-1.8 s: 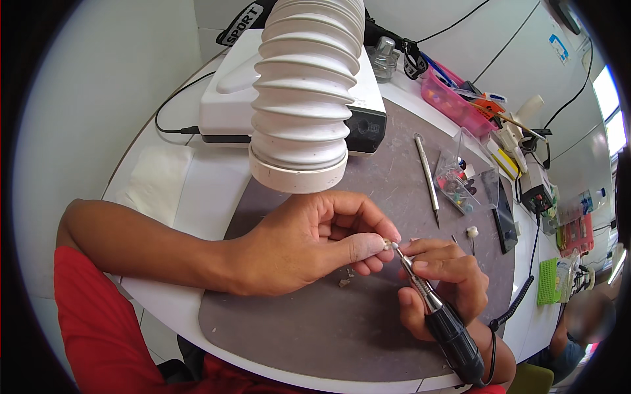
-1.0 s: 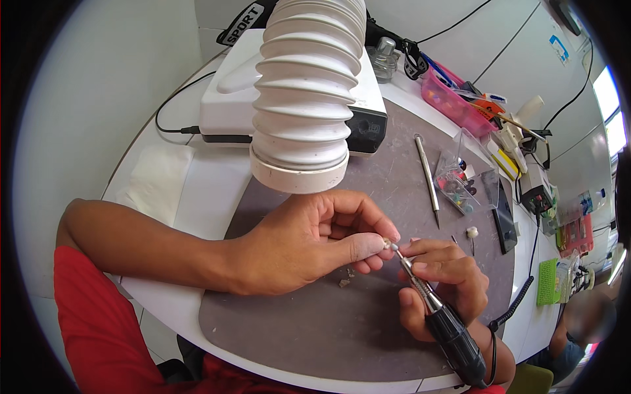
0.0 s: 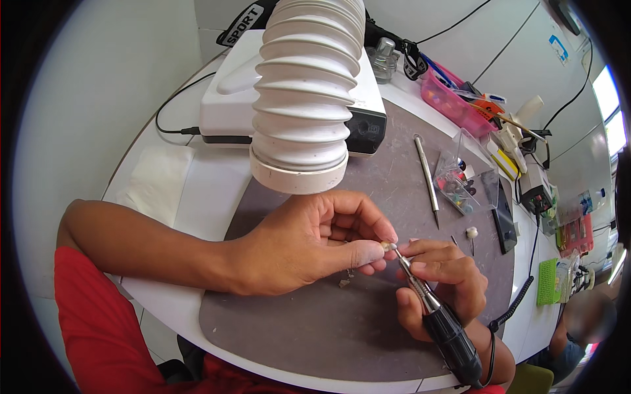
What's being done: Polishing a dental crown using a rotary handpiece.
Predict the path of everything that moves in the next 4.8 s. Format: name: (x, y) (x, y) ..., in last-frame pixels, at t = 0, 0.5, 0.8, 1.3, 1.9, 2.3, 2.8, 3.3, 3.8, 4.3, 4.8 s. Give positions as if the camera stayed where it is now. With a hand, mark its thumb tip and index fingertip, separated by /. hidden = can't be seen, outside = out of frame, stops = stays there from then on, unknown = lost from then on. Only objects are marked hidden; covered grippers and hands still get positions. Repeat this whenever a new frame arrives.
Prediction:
black and silver rotary handpiece: (439, 319) (439, 322) (438, 320) (437, 319) (448, 311) (454, 306) (434, 336) (438, 330) (438, 325) stops

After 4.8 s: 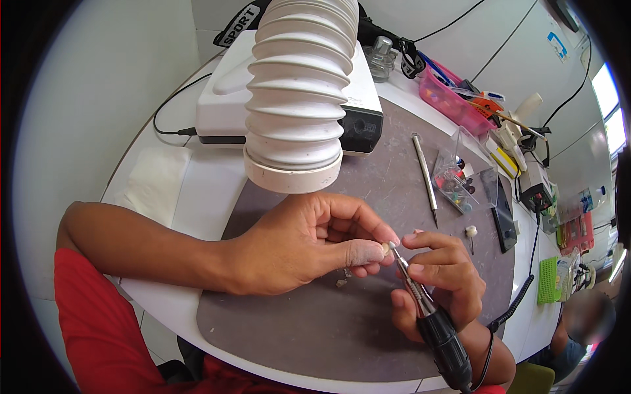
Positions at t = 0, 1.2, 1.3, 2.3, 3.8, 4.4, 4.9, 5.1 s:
black and silver rotary handpiece: (434, 323) (430, 321) (430, 322) (433, 324) (446, 276) stops
left hand: (380, 253)/(389, 245) (378, 253)/(385, 245) (379, 253)/(385, 245) (379, 255)/(391, 244) (387, 267)/(395, 254) (384, 261)/(393, 251) (379, 267)/(381, 250) (380, 269)/(382, 252)
right hand: (388, 287)/(414, 271) (384, 286)/(411, 268) (385, 286)/(411, 268) (386, 289)/(413, 271) (391, 259)/(405, 237) stops

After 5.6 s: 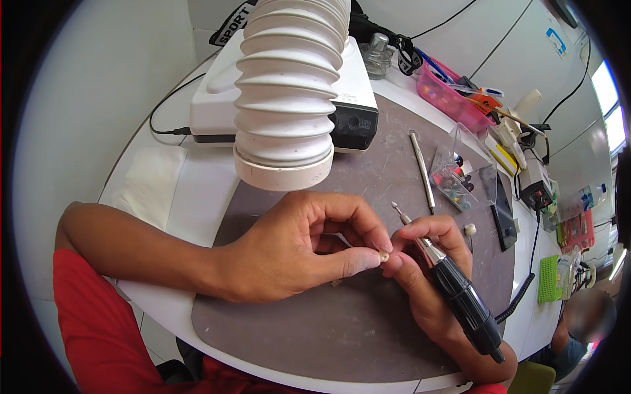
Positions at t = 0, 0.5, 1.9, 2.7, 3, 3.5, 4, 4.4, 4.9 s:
black and silver rotary handpiece: (446, 274) (444, 276) (452, 279) (450, 323) (447, 325) (447, 322) (450, 322) (446, 321) (444, 322)
left hand: (376, 269)/(382, 250) (371, 268)/(377, 247) (377, 256)/(382, 247) stops
right hand: (388, 259)/(402, 233) (384, 266)/(400, 234) (396, 270)/(417, 228) (398, 311)/(434, 272) (395, 311)/(430, 273) (398, 309)/(429, 273) (398, 296)/(430, 269) (392, 298)/(424, 271) (390, 297)/(423, 269)

